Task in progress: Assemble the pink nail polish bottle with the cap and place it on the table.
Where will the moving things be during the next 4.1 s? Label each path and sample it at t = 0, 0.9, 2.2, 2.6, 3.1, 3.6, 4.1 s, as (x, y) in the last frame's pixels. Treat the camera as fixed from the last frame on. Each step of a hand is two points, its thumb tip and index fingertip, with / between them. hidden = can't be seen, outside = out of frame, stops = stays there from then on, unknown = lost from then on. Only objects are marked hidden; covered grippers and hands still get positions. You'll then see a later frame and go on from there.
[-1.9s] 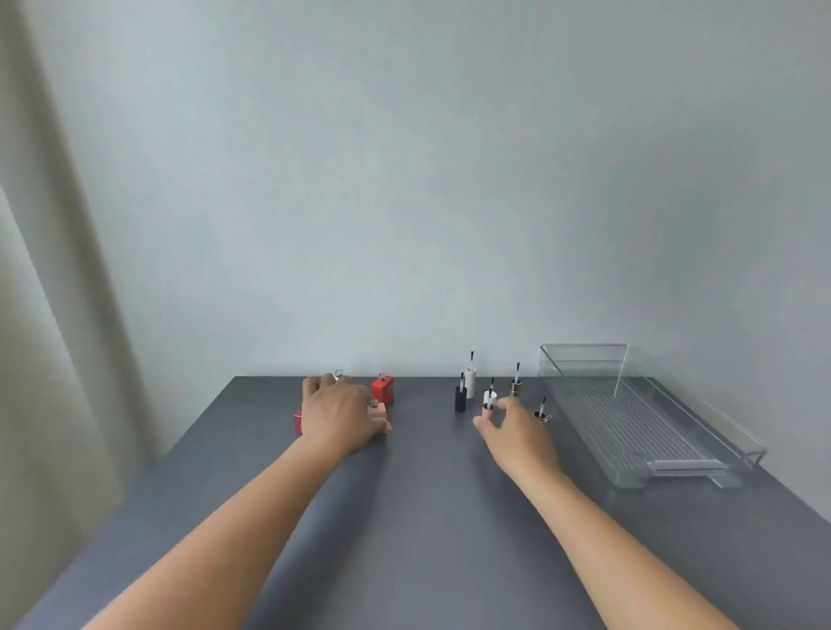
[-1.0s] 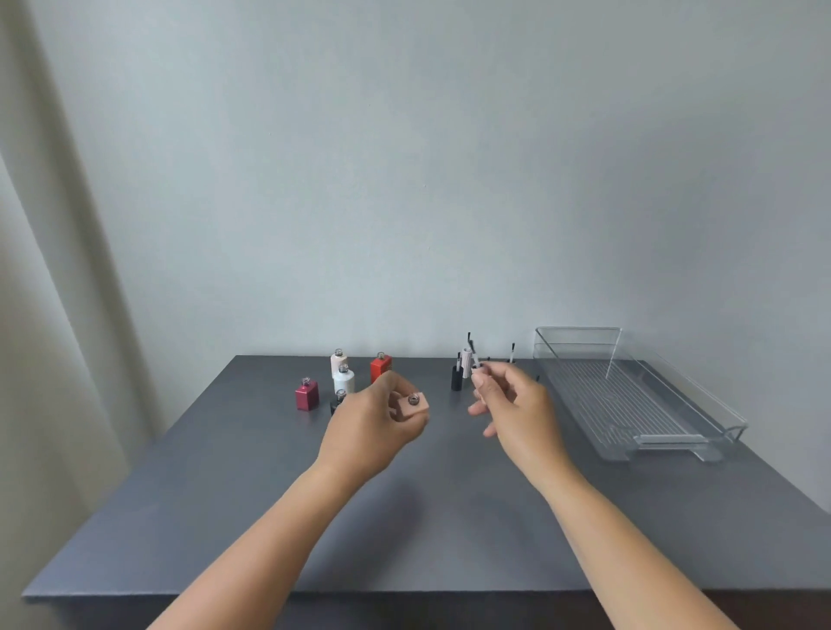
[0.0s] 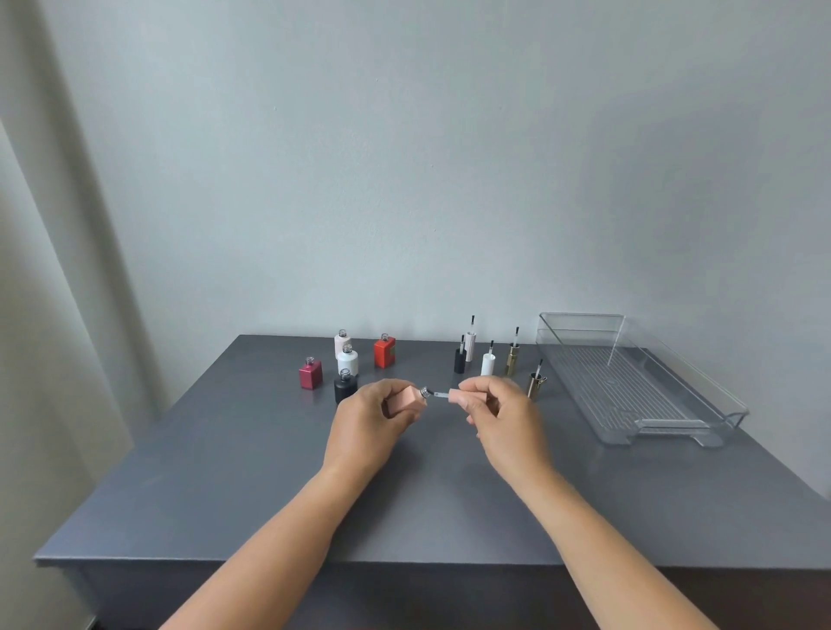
pink brush cap: (465, 396) (443, 394) (428, 399) (438, 400) (431, 400) (439, 402) (439, 410)
right hand: (454, 393)/(457, 392) (461, 395)/(444, 376) (434, 385)/(435, 401) (439, 400)/(439, 393) (449, 391)/(442, 397) (435, 405)/(431, 394) (447, 401)/(440, 411)

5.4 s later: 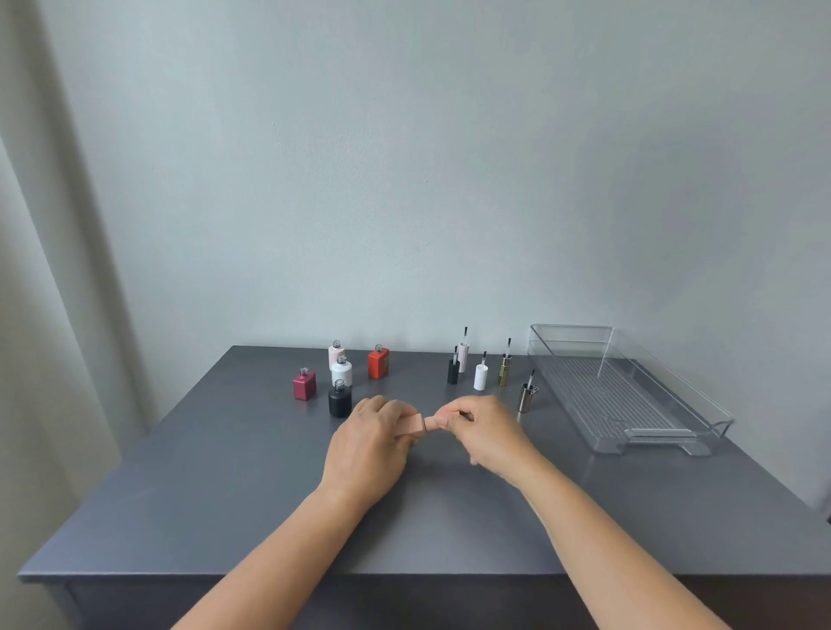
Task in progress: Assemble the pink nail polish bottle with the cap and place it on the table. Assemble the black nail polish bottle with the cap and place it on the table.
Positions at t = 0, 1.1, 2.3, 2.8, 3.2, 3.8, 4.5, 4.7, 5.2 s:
pink nail polish bottle: (410, 425) (452, 425) stops
pink brush cap: (435, 422) (454, 401) stops
black nail polish bottle: (339, 401) (341, 398) (376, 395) (377, 393) (384, 395) (393, 400) (409, 412) stops
black brush cap: (453, 372) (453, 372) (454, 367) (453, 360) (460, 344) (454, 381) (437, 398) stops
left hand: (411, 427)/(414, 417) (350, 405)/(338, 385) (387, 405)/(380, 388) (388, 400)/(383, 383) (394, 406)/(396, 380) (408, 408)/(408, 377) (422, 426)/(418, 403) stops
right hand: (442, 414)/(434, 422) (447, 386)/(454, 397) (450, 371)/(456, 379) (445, 355)/(454, 358) (457, 348)/(446, 344) (451, 384)/(444, 376) (443, 389)/(436, 379) (443, 375)/(449, 389) (442, 376)/(448, 401)

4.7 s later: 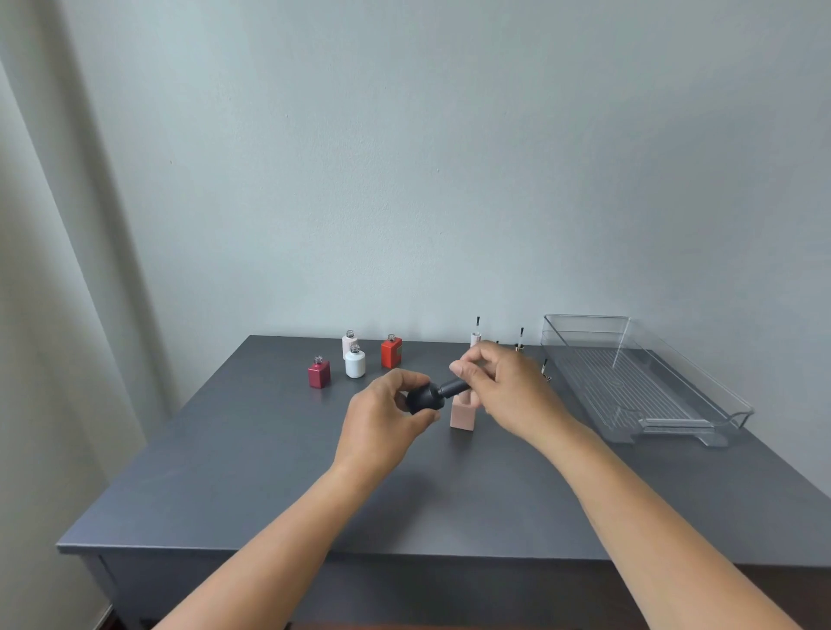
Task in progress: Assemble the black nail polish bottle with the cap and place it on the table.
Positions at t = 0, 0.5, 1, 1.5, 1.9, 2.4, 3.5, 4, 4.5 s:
black nail polish bottle: (422, 399) (421, 396) (415, 399) (414, 398) (415, 398) (418, 397) (421, 415) stops
black brush cap: (453, 387) (449, 386) (444, 385) (446, 386) (439, 392) (445, 388) (451, 402) (453, 415) (455, 412)
left hand: (435, 413)/(431, 388) (434, 410)/(430, 386) (428, 412)/(423, 388) (426, 412)/(425, 389) (427, 412)/(424, 387) (430, 412)/(424, 385) (431, 429)/(428, 399) (428, 431)/(430, 400) (430, 423)/(432, 398)
right hand: (454, 363)/(460, 377) (453, 364)/(459, 389) (449, 383)/(449, 374) (450, 391)/(449, 375) (444, 380)/(455, 385) (446, 367)/(464, 397) (448, 410)/(442, 393) (448, 415)/(447, 418) (448, 411)/(443, 414)

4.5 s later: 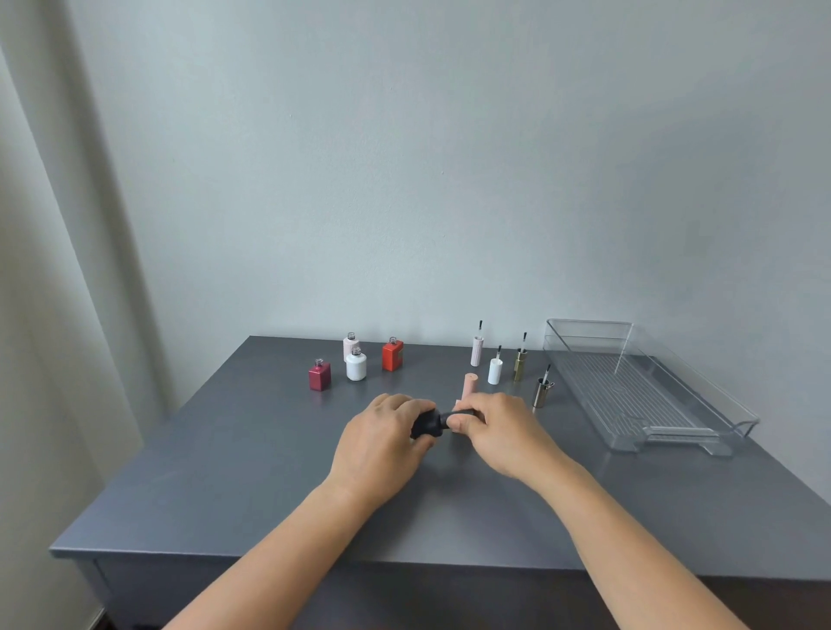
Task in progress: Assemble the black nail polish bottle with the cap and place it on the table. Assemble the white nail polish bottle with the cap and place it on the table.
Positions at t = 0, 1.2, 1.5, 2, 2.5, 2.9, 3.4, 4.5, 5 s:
black nail polish bottle: (427, 423) (410, 414) stops
black brush cap: (457, 417) (409, 386) stops
white nail polish bottle: (356, 366) (356, 366) (356, 366) (358, 362) (370, 356) (392, 347) (387, 356) (407, 381) (406, 383)
white brush cap: (495, 372) (495, 372) (487, 362) (489, 364) (487, 332) (451, 328) (454, 349) (439, 372) (436, 376)
left hand: (432, 428)/(434, 403) (421, 431)/(412, 401) (380, 372)/(364, 357) (361, 371)/(363, 369) (382, 363)/(363, 359) (409, 356)/(389, 342) (400, 370)/(389, 347) (417, 397)/(420, 369) (418, 399)/(418, 372)
right hand: (450, 416)/(445, 420) (499, 374)/(493, 376) (494, 374)/(490, 376) (490, 371)/(488, 374) (482, 333)/(487, 340) (458, 335)/(443, 323) (458, 350)/(445, 340) (445, 345)/(450, 359) (444, 343)/(451, 390)

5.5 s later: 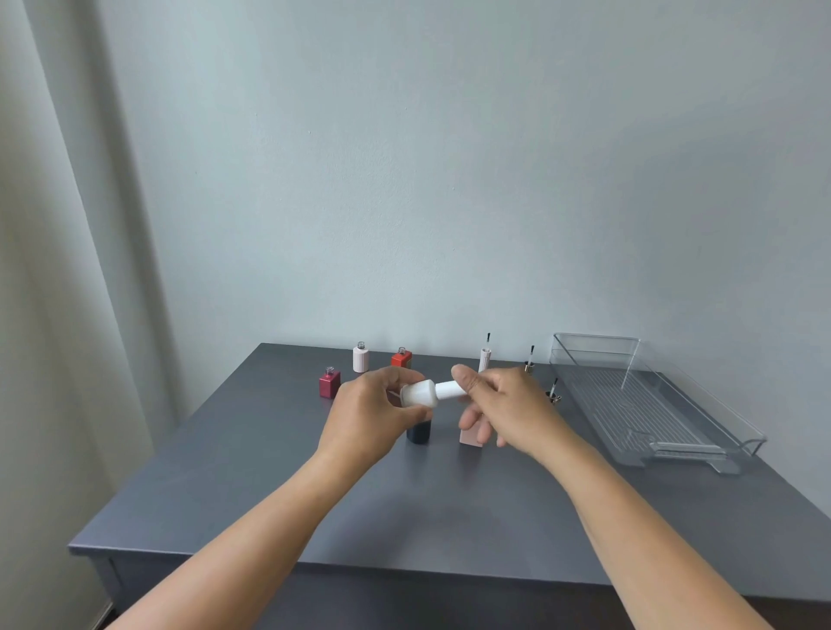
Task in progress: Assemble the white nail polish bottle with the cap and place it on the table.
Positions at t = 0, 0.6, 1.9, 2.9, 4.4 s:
white nail polish bottle: (418, 395) (421, 402) (426, 416) (432, 429) (448, 446)
white brush cap: (451, 390) (451, 397) (459, 411) (463, 420) (451, 418)
left hand: (431, 410)/(429, 383) (431, 418)/(432, 392) (436, 434)/(432, 401) (443, 441)/(432, 418) (452, 463)/(434, 453)
right hand: (451, 368)/(457, 398) (454, 381)/(461, 403) (451, 411)/(451, 413) (461, 417)/(456, 423) (543, 400)/(547, 412)

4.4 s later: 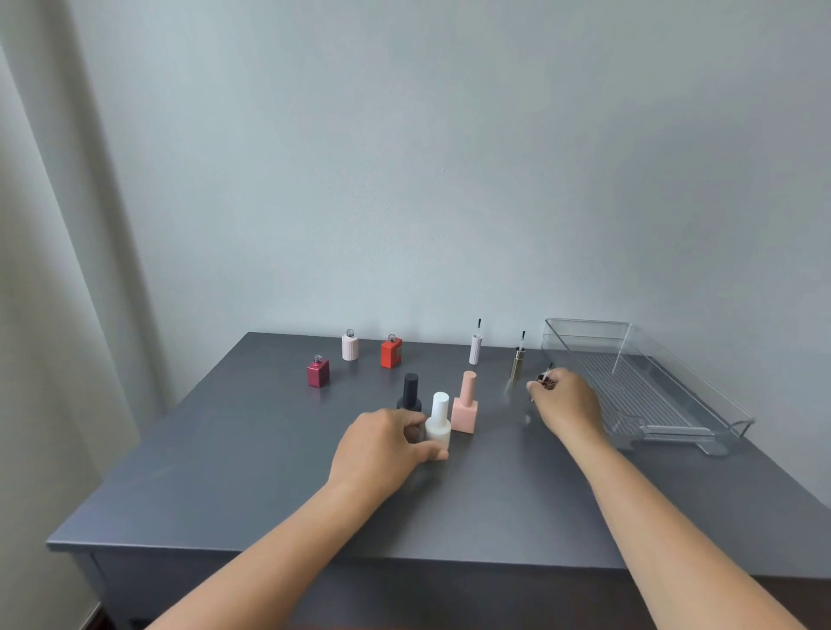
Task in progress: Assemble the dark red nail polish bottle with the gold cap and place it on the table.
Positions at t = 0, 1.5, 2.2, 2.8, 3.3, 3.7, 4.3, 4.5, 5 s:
dark red nail polish bottle: (318, 373) (384, 335) (396, 333) (406, 340) (416, 342) (413, 337) (410, 340) stops
gold brush cap: (544, 382) (477, 323) (455, 329) (444, 335) (446, 338) (446, 336) (446, 337) (440, 337) (438, 341)
left hand: (442, 449)/(424, 440) (394, 348)/(394, 332) (406, 347)/(409, 330) (416, 358)/(423, 337) (428, 358)/(423, 337) (424, 353)/(420, 335) stops
right hand: (534, 385)/(537, 397) (489, 322)/(475, 315) (466, 324)/(462, 325) (454, 329)/(452, 313) (456, 324)/(457, 325) (457, 329)/(452, 324) (452, 338)/(457, 322) (454, 321)/(458, 341) (451, 328)/(453, 335)

